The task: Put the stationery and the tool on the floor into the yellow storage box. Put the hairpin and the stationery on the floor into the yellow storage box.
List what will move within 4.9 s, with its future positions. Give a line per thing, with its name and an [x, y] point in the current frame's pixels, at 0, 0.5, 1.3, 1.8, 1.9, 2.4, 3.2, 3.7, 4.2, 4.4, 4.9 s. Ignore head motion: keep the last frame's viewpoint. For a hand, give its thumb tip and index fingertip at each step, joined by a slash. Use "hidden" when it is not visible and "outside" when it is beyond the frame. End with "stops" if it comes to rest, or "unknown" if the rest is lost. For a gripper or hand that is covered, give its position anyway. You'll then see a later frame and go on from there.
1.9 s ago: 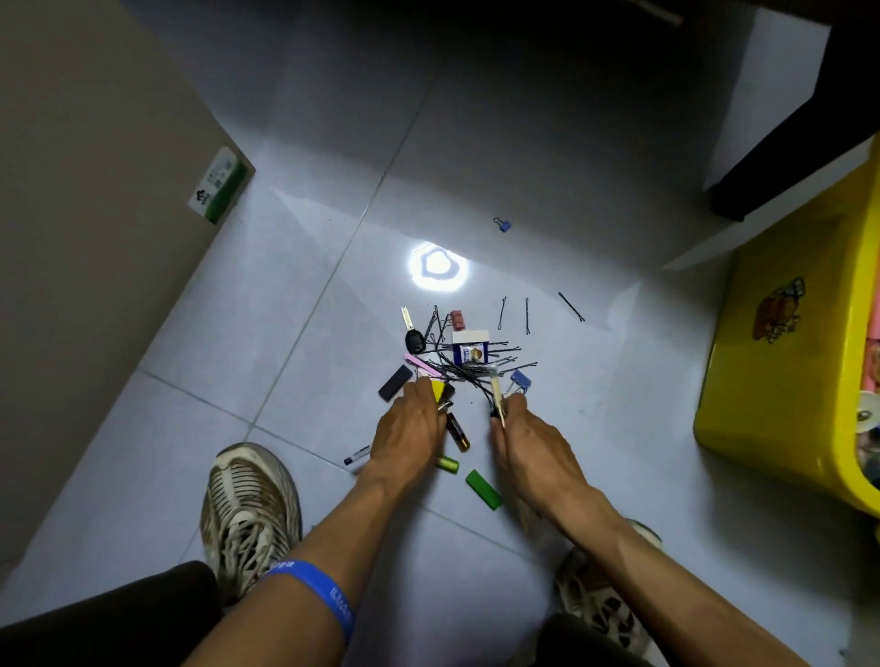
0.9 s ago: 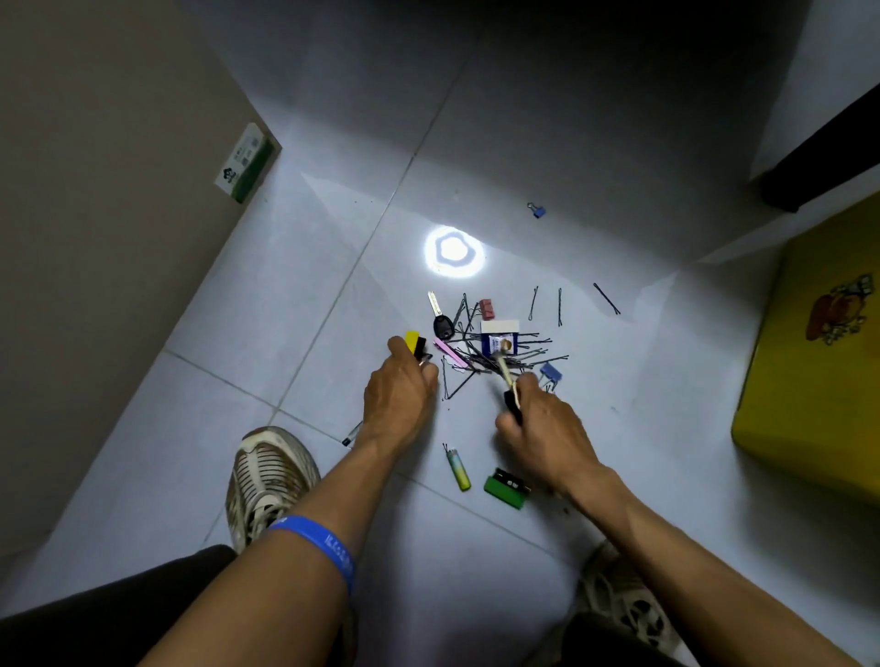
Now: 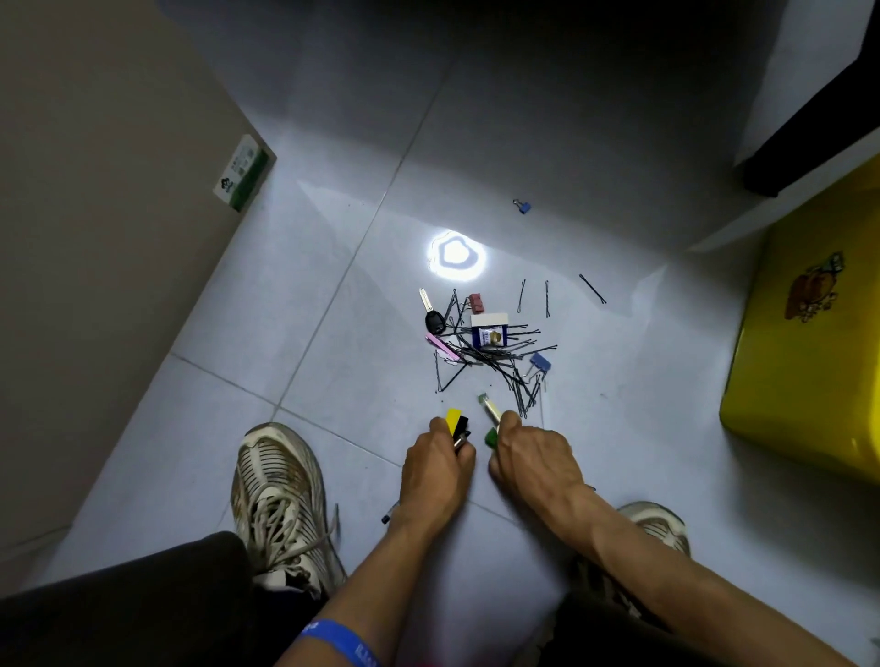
bunch of pens and yellow highlighter: [457, 426] [448, 384] outside outside outside outside hidden hidden hidden hidden hidden
long cream stick: [494, 413] [542, 432] outside outside outside outside hidden hidden hidden hidden hidden
green rectangular case: [492, 437] [533, 394] outside outside outside outside stops
green-yellow battery: [473, 409] [486, 388] hidden hidden hidden hidden hidden hidden hidden hidden hidden
black battery: [540, 396] [583, 383] hidden hidden hidden hidden hidden hidden hidden hidden hidden
black-headed key: [433, 319] [433, 319] [433, 319] [433, 319] [433, 319] [433, 319] [433, 319] [433, 317] [469, 333] [484, 331] [482, 318]
eraser in blue sleeve: [490, 331] [490, 331] [490, 331] [490, 331] [490, 331] [490, 331] [490, 331] [490, 331] [490, 331] [504, 353] [504, 375]
pink hair clip: [441, 347] [441, 347] [441, 347] [441, 347] [441, 347] [441, 347] [441, 347] hidden hidden hidden [477, 363]
small red clip: [476, 303] [476, 303] [476, 303] [476, 303] [476, 303] [476, 303] [476, 303] [476, 303] [476, 303] [503, 324] [498, 318]
large bunch of black hairpins: [490, 359] [490, 359] [490, 359] [490, 359] [490, 359] [490, 359] [490, 359] [490, 359] [490, 359] [504, 376] [495, 379]
left hand: [462, 437]/[445, 434] [465, 389]/[461, 403] outside outside outside [680, 343]/[675, 293] [460, 459]/[451, 463] [439, 315]/[428, 290] [454, 334]/[449, 305] [463, 339]/[463, 311] [457, 346]/[446, 317]
right hand: [504, 438]/[510, 432] [521, 377]/[527, 396] outside outside outside [785, 334]/[768, 299] [528, 403]/[527, 409] [558, 312]/[555, 298] [513, 249]/[506, 240] [524, 305]/[519, 299] [548, 355]/[558, 338]

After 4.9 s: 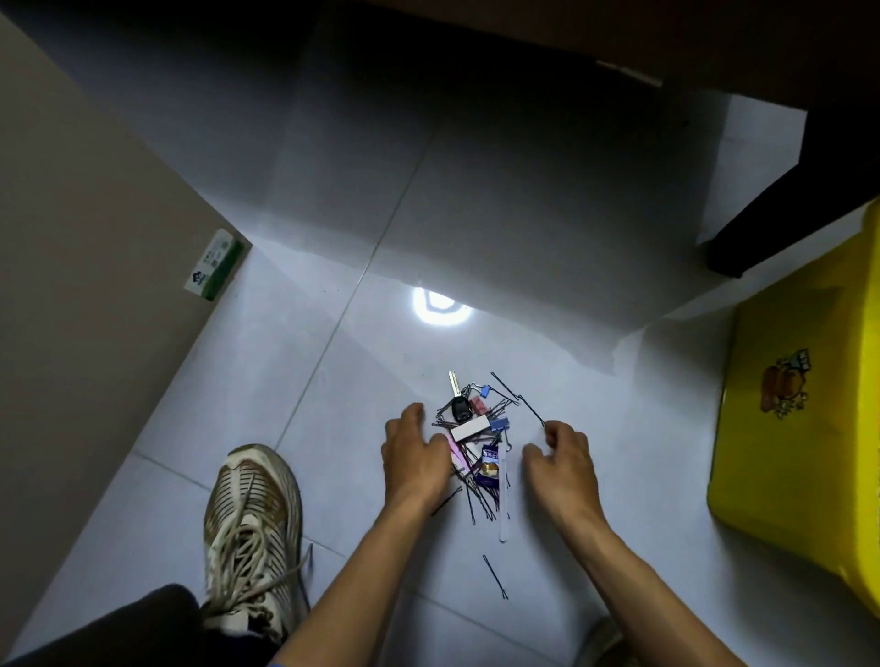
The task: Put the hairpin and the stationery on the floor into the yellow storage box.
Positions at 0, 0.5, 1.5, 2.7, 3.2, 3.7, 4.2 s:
black-headed key: [461, 406] [479, 404] outside hidden hidden hidden hidden
eraser in blue sleeve: [488, 463] [488, 463] [488, 463] [488, 463] [488, 463] [467, 478] [488, 467]
pink hair clip: [457, 452] [469, 424] hidden hidden hidden hidden hidden
small red clip: [477, 406] [490, 396] [492, 427] stops
flat white stick: [503, 495] [503, 495] [503, 495] [503, 495] [516, 555] [498, 516] [501, 513]
large bunch of black hairpins: [476, 472] [490, 458] [496, 453] [496, 453] [496, 453] [489, 468] [500, 480]
left hand: [435, 438]/[424, 404] [473, 419]/[477, 406] outside [467, 405]/[466, 383] [427, 481]/[436, 457] [456, 526]/[464, 527] [487, 515]/[478, 442]
right hand: [529, 445]/[539, 424] [503, 414]/[500, 401] outside [520, 395]/[512, 360] [491, 575]/[501, 557] [496, 477]/[498, 432] [515, 514]/[509, 454]

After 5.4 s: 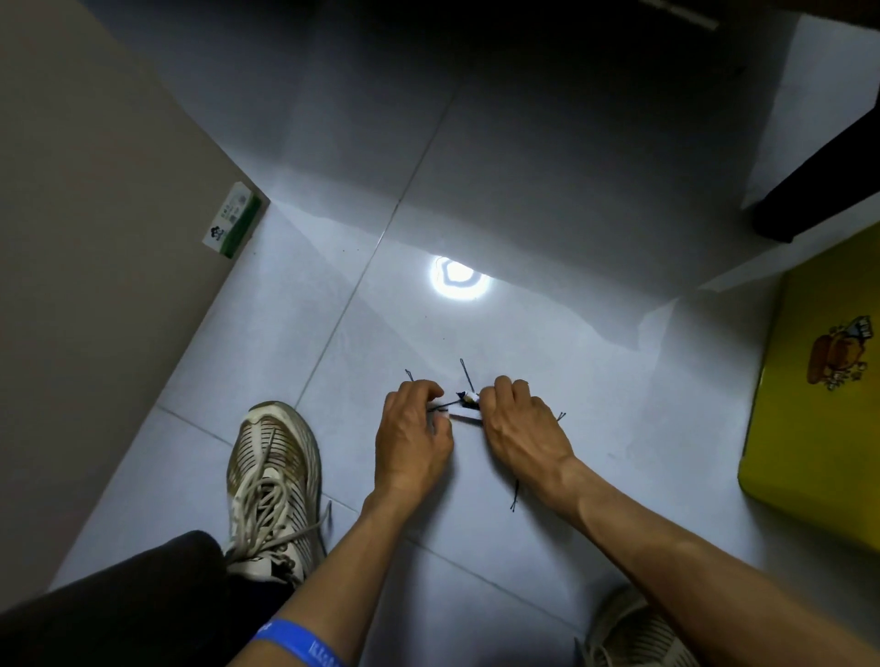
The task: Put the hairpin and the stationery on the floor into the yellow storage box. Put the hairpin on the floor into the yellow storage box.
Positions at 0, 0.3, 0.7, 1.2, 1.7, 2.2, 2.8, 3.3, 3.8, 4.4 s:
eraser in blue sleeve: [470, 400] [477, 372] [722, 345] hidden hidden hidden hidden hidden hidden hidden
small blue binder clip: [536, 386] [536, 386] [536, 386] [536, 386] [536, 386] [536, 386] [536, 386] [530, 454] [527, 447] [502, 445]
flat white stick: [465, 414] [473, 380] [724, 353] outside outside hidden hidden hidden hidden hidden
large bunch of black hairpins: [474, 403] [485, 380] [767, 430] outside hidden hidden hidden hidden hidden hidden
small bunch of black hairpins: hidden hidden [495, 423] [495, 423] [495, 423] [488, 405] [504, 413] [523, 438] [507, 434] [495, 431]
left hand: [436, 414]/[439, 394] [432, 416]/[440, 398] [570, 397]/[587, 382] [765, 433]/[792, 419] [486, 424]/[480, 396] [464, 409]/[464, 384] [509, 442]/[483, 392] [504, 445]/[491, 417] [463, 444]/[457, 435] [467, 444]/[480, 427]
right hand: [509, 416]/[503, 418] [495, 393]/[498, 400] [724, 388]/[727, 408] outside [567, 468]/[575, 443] [518, 427]/[517, 428] [517, 378]/[505, 352] [529, 463]/[537, 425] [528, 454]/[543, 432] [488, 457]/[504, 432]

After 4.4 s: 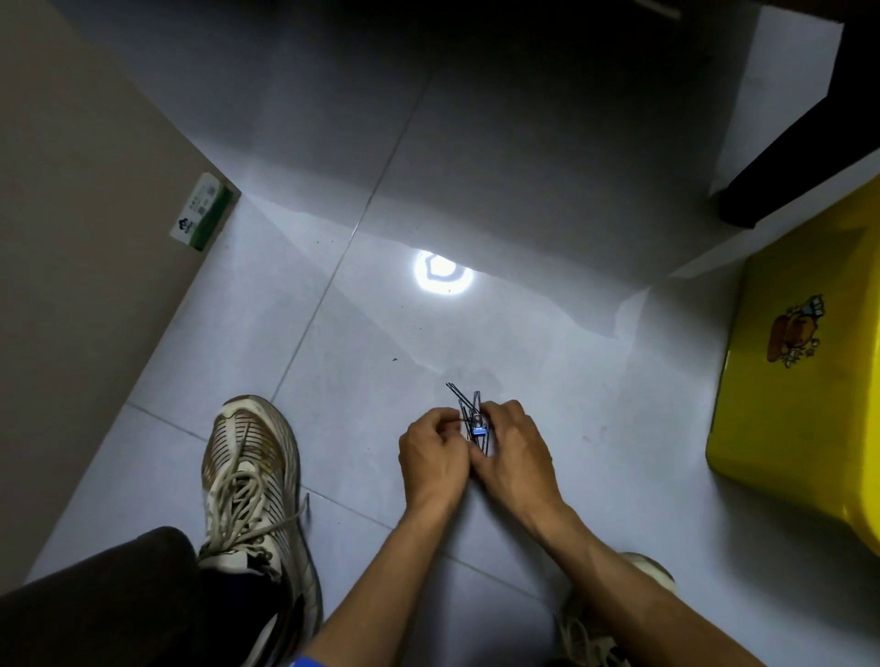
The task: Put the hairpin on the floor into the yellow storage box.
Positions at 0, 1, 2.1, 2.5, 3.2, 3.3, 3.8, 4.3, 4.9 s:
small blue binder clip: [478, 430] hidden [412, 454] [436, 446] [439, 455] [436, 456] [432, 456] [617, 414] hidden
small bunch of black hairpins: [472, 417] [461, 420] [418, 466] [442, 457] [439, 448] [436, 449] [433, 450] [617, 406] outside
single black hairpin: hidden hidden hidden [535, 409] [513, 420] [515, 419] [486, 456] [783, 420] hidden
left hand: [444, 430]/[457, 414] [442, 383]/[476, 391] [409, 412]/[420, 439] [435, 405]/[454, 425] [430, 413]/[450, 431] [426, 413]/[446, 431] [421, 412]/[443, 430] [635, 360]/[670, 390] outside
right hand: [465, 443]/[481, 418] [468, 428]/[469, 434] [479, 427]/[479, 429] [480, 426]/[479, 431] [541, 440]/[534, 440] [533, 428]/[530, 434] [510, 488]/[500, 483] [790, 437]/[795, 423] outside

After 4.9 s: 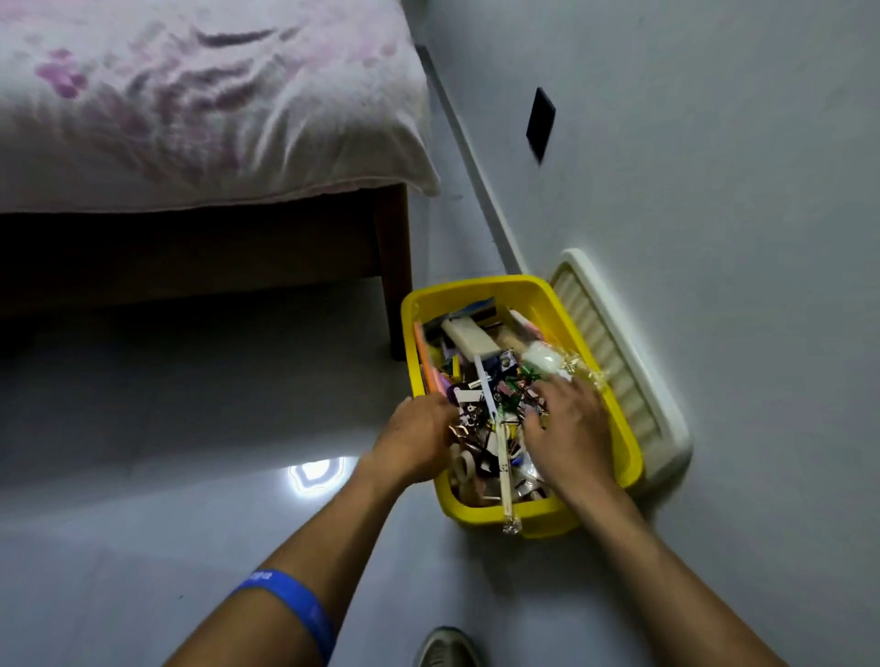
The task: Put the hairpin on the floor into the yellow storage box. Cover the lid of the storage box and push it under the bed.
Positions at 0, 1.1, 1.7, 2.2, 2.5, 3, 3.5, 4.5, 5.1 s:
yellow storage box: [520, 402] [120, 513] [36, 545] stops
white ribbed lid with yellow handle: [626, 360] [363, 381] [263, 341] [140, 348] [127, 298] [53, 298] [96, 359] [200, 504] [196, 475]
left hand: [450, 440]/[458, 425] [265, 547]/[261, 551] [224, 507]/[212, 477] [139, 539]/[137, 491] [206, 444]/[186, 402] outside [58, 582]/[52, 582] outside outside
right hand: [537, 406]/[544, 377] [433, 420]/[442, 414] [332, 377]/[338, 362] [225, 388]/[229, 361] [204, 335]/[215, 305] [97, 271]/[92, 227] [102, 269]/[95, 252] [221, 429]/[231, 402] [216, 464]/[207, 422]

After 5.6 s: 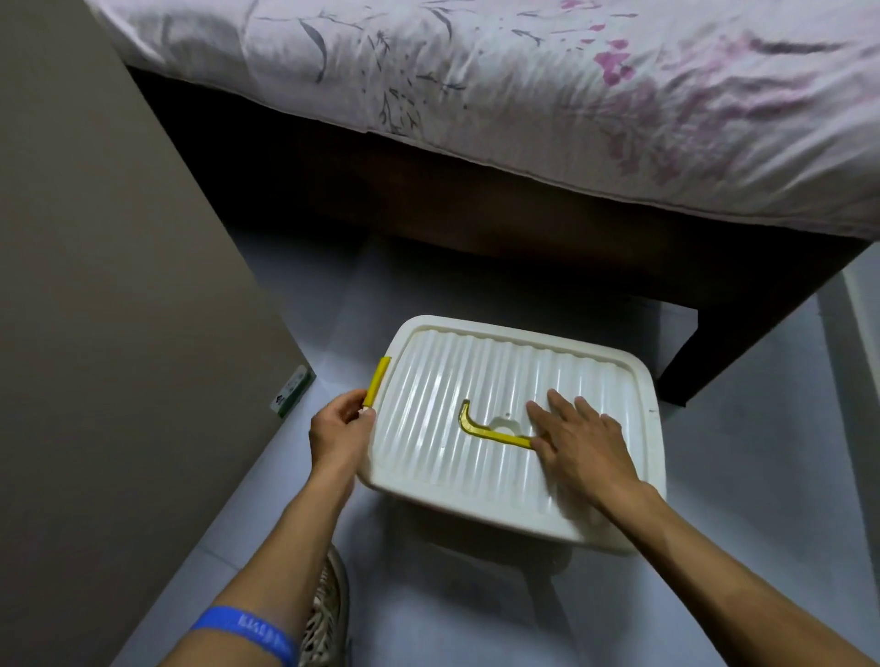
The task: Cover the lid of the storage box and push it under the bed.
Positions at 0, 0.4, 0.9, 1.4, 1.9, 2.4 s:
yellow storage box: [495, 534] [495, 534] [493, 526] [511, 442] [544, 326] [547, 315]
white ribbed lid with yellow handle: [512, 429] [505, 426] [508, 426] [534, 355] [554, 292] [558, 285]
left hand: [367, 411]/[367, 390] [512, 456]/[511, 421] [373, 474]/[344, 456] [416, 384]/[414, 379] [468, 263]/[473, 270] [470, 260]/[475, 264]
right hand: [535, 437]/[532, 404] [635, 464]/[648, 468] [639, 521]/[633, 534] [644, 431]/[630, 444] [651, 306]/[639, 316] [647, 307]/[637, 306]

